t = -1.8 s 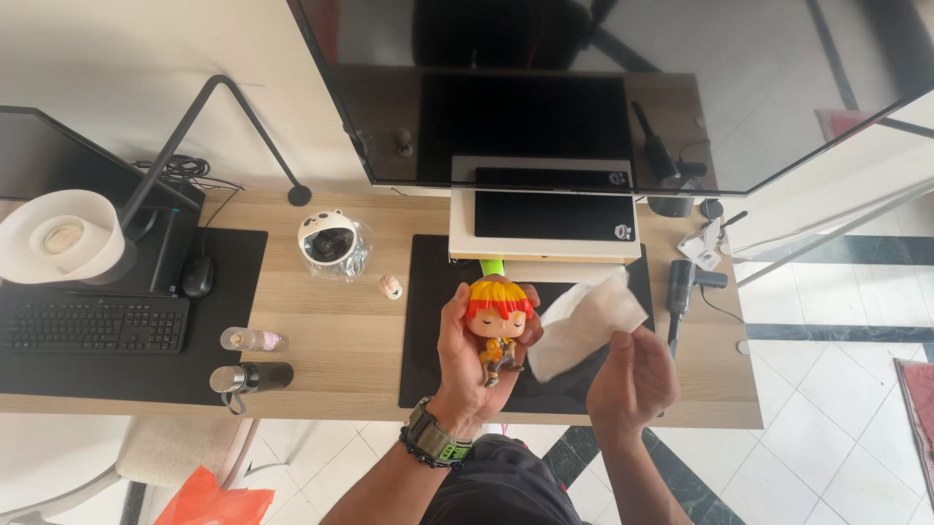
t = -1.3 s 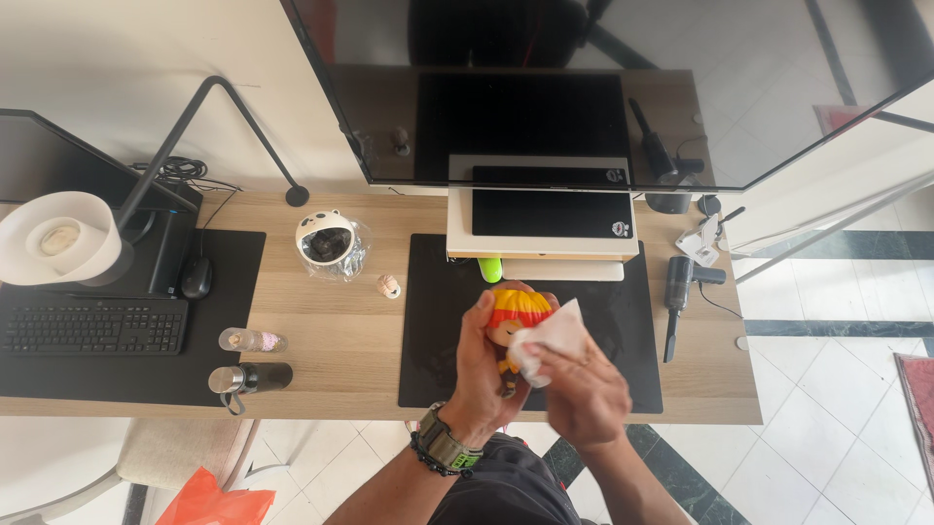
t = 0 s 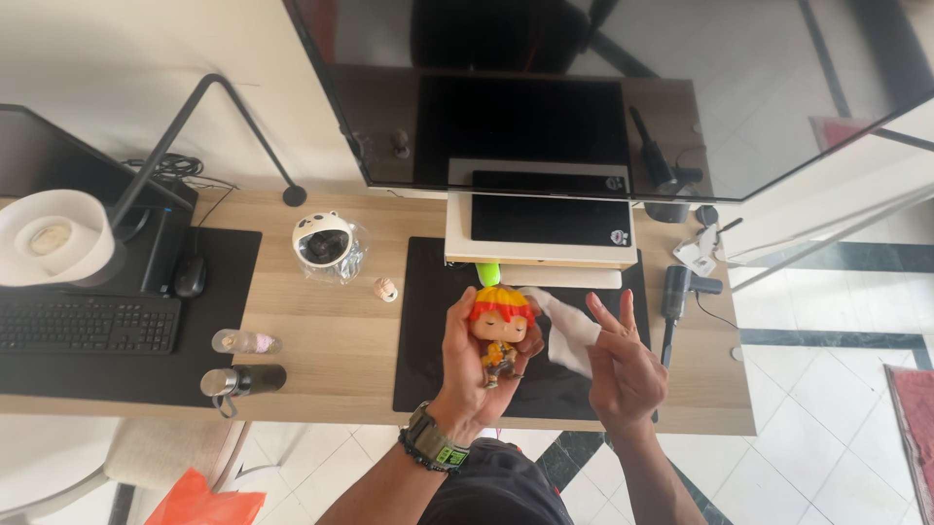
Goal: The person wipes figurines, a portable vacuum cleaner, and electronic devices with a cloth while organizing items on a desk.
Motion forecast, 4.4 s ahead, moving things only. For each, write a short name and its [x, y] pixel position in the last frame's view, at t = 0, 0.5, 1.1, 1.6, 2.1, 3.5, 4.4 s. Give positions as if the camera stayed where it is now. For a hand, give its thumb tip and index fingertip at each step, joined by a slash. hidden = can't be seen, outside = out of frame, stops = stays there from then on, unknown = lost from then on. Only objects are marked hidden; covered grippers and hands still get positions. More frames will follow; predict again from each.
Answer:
white wiping cloth: [566, 330] [526, 319] [514, 325] [537, 338] [518, 328] [523, 327] [514, 331]
left hand: [465, 288]/[511, 302] [479, 304]/[524, 305] [465, 304]/[501, 293] [462, 304]/[501, 296] [483, 314]/[509, 302] [486, 306]/[521, 301] [464, 309]/[505, 299]
right hand: [603, 333]/[593, 340] [540, 349]/[539, 354] [533, 351]/[525, 351] [558, 374]/[553, 371] [526, 366]/[516, 367] [534, 367]/[528, 367] [535, 357]/[528, 354]

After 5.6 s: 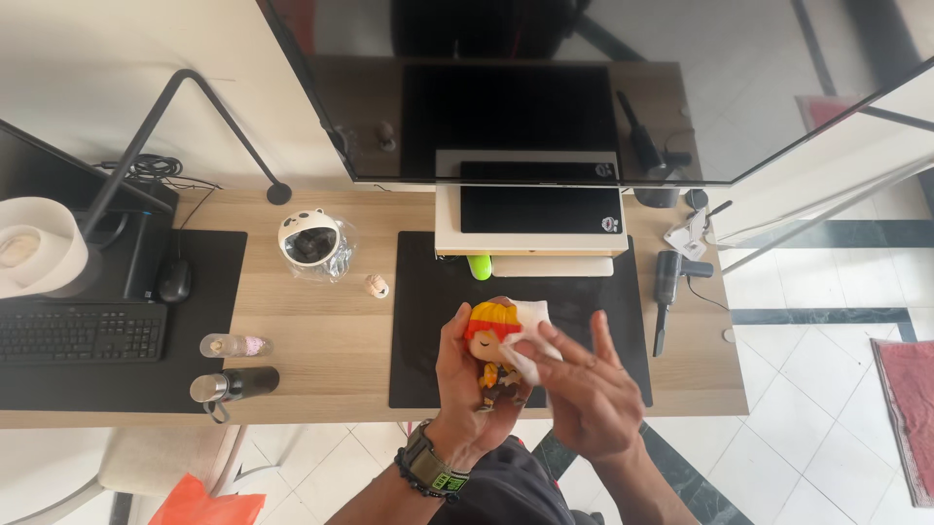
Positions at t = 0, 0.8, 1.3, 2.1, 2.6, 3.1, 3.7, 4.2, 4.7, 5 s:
orange-haired figurine: [493, 343] [477, 328] [462, 276] [440, 195] [458, 201] [455, 199] [453, 200] [453, 201] [452, 208] [452, 208]
small beige-haired figurine: [376, 287] [376, 287] [376, 287] [376, 287] [376, 287] [376, 287] [376, 287] [376, 287] [376, 287] [398, 299]
white wiping cloth: [528, 335] [504, 326] [497, 349] [497, 298] [475, 215] [473, 208] [478, 208] [482, 213] [529, 337] [488, 322]
left hand: [455, 308]/[504, 306] [449, 305]/[492, 306] [461, 263]/[463, 247] [451, 203]/[437, 178] [462, 210]/[445, 178] [446, 208]/[441, 186] [447, 209]/[441, 188] [447, 211]/[434, 179] [382, 280]/[353, 256] [406, 287]/[383, 265]
right hand: [545, 362]/[538, 366] [531, 345]/[527, 353] [471, 305]/[466, 304] [488, 274]/[486, 264] [455, 212]/[468, 178] [454, 214]/[460, 177] [458, 218]/[459, 182] [463, 224]/[474, 178] [501, 302]/[505, 291] [503, 301]/[495, 286]

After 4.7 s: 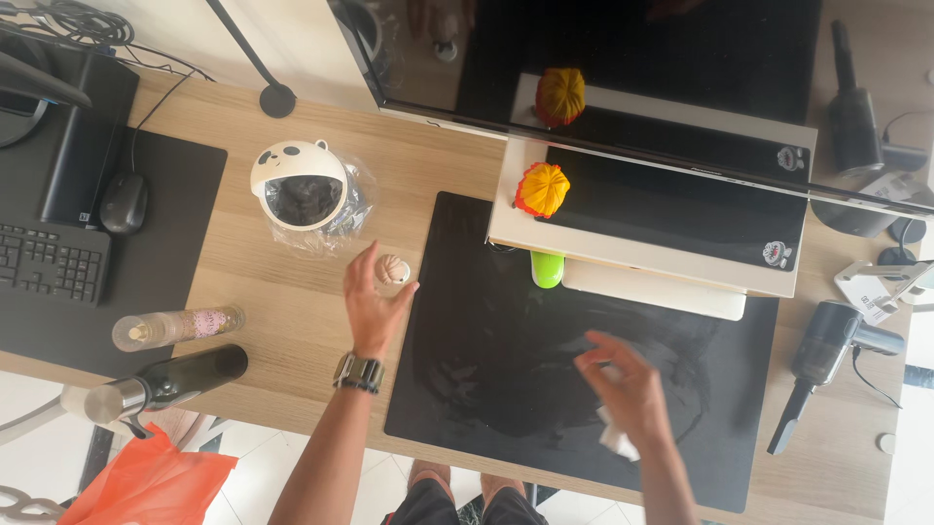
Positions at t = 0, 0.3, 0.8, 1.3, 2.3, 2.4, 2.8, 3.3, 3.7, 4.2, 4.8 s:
small beige-haired figurine: [391, 270] [430, 311] outside outside outside outside outside outside outside outside [794, 437]
white wiping cloth: [616, 429] [563, 407] outside outside outside outside outside outside outside outside [793, 475]
left hand: [411, 281]/[372, 243] [444, 323]/[414, 274] outside outside outside outside outside outside outside outside [879, 490]/[866, 433]
right hand: [583, 360]/[591, 337] [595, 384]/[583, 345] outside outside outside outside outside outside outside outside [809, 464]/[797, 446]

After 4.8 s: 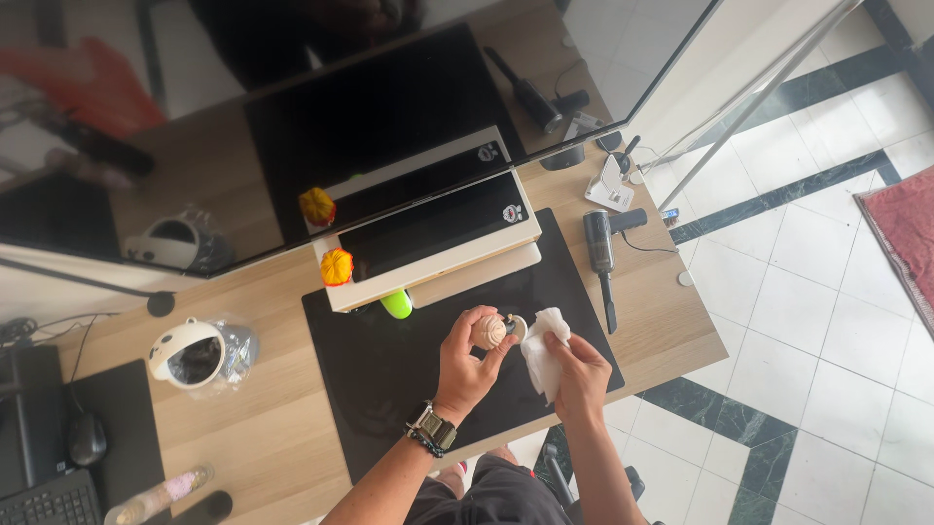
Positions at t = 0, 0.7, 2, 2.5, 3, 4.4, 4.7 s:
small beige-haired figurine: [495, 331] [424, 293] [497, 197] stops
white wiping cloth: [544, 351] [519, 174] [536, 427] [516, 395] [470, 431] [490, 300] [490, 300]
black cylindrical Claro device: [563, 156] [563, 156] [563, 156] [563, 156] [563, 156] [563, 156] [541, 150]
left hand: [514, 335]/[494, 309] [435, 304]/[424, 282] [490, 209]/[486, 173] [505, 388]/[498, 367] [459, 414]/[468, 413] [565, 231]/[533, 209] [562, 144]/[519, 138]
right hand: [545, 339]/[542, 332] [493, 193]/[500, 175] [553, 447]/[546, 439] [527, 415]/[524, 409] [480, 420]/[478, 412] [627, 251]/[618, 248] [636, 283]/[628, 277]

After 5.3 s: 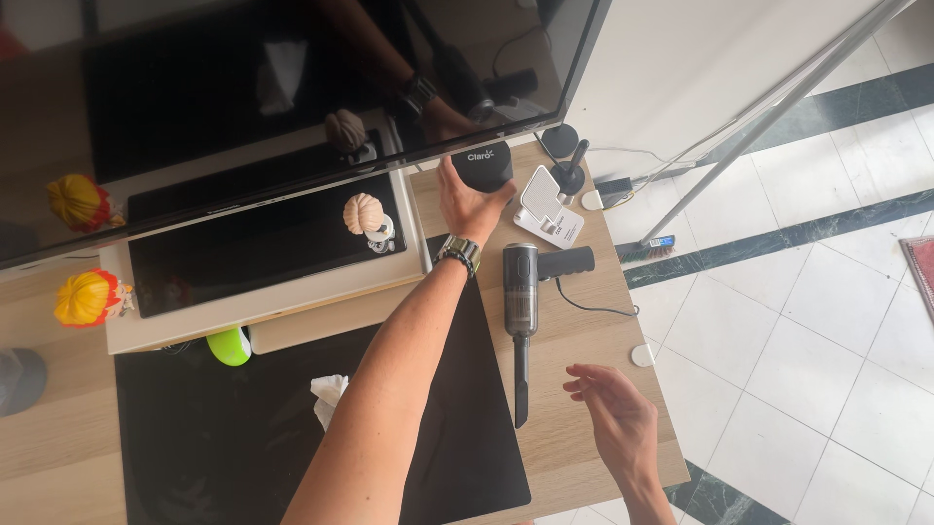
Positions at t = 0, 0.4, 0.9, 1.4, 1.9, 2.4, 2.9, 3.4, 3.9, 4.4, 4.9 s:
white wiping cloth: [328, 397] [328, 397] [328, 397] [454, 340] [463, 160] [415, 171] [450, 163] [649, 470] [620, 402] hidden hidden
black cylindrical Claro device: [483, 160] [478, 184] [479, 188] [475, 187] [472, 190] [478, 186] [479, 177] [506, 171] stops
white phone stand: [547, 207] [547, 207] [547, 207] [547, 207] [547, 207] [547, 207] [547, 207] [547, 207] [538, 207] [536, 220] [492, 176]
portable vacuum cleaner: [521, 292] [521, 292] [521, 292] [521, 292] [521, 292] [521, 292] [521, 292] [521, 292] [527, 287] [534, 342] [544, 354]
left hand: [517, 183]/[450, 151] [513, 208]/[451, 161] [512, 213]/[451, 163] [510, 210]/[443, 173] [481, 204]/[445, 175] [498, 215]/[461, 186] [490, 204]/[441, 173] [517, 239]/[475, 197] [512, 200]/[503, 185] [514, 207]/[511, 190] [476, 164]/[473, 141]
right hand: [585, 384]/[573, 371] [560, 385]/[550, 370] [381, 451]/[367, 436] [530, 379]/[529, 360] [469, 206]/[484, 170] [429, 218]/[436, 196] [453, 208]/[454, 184] [618, 469]/[606, 461] [503, 348]/[529, 346] [533, 407]/[543, 396] [541, 417]/[551, 402]

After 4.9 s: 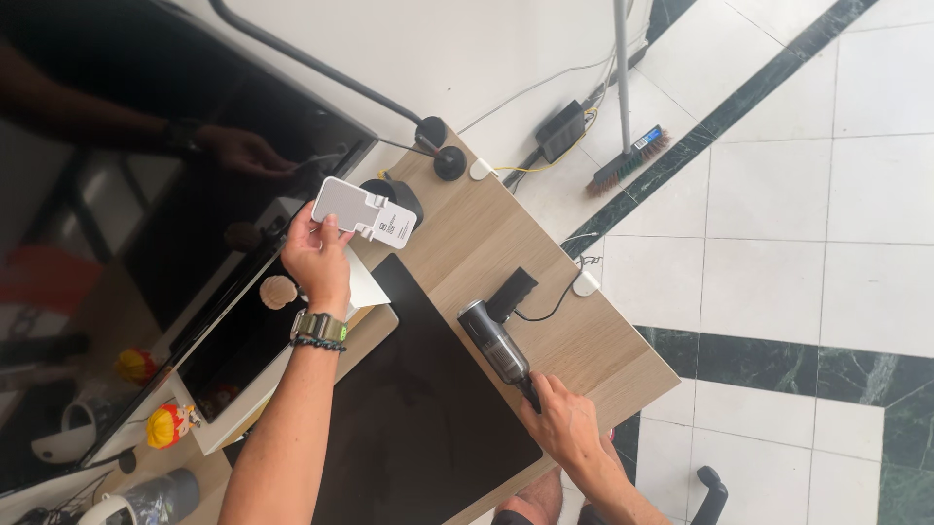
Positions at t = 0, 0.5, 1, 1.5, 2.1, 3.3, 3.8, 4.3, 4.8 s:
white wiping cloth: hidden hidden hidden hidden hidden [428, 123] [441, 153] [432, 128] [450, 145]
left hand: [334, 217]/[323, 198] [329, 214]/[302, 205] [360, 246]/[335, 242] [499, 335]/[460, 312] [408, 272]/[376, 271] [456, 167]/[398, 149] [446, 161]/[400, 150] [457, 166]/[404, 149] [452, 171]/[406, 150]
right hand: [525, 400]/[534, 380] [529, 403]/[540, 378] [530, 404]/[541, 378] [528, 405]/[539, 377] [522, 418]/[542, 385] [443, 153]/[427, 111] [437, 168]/[428, 158] [444, 136]/[434, 118] [466, 157]/[449, 144]

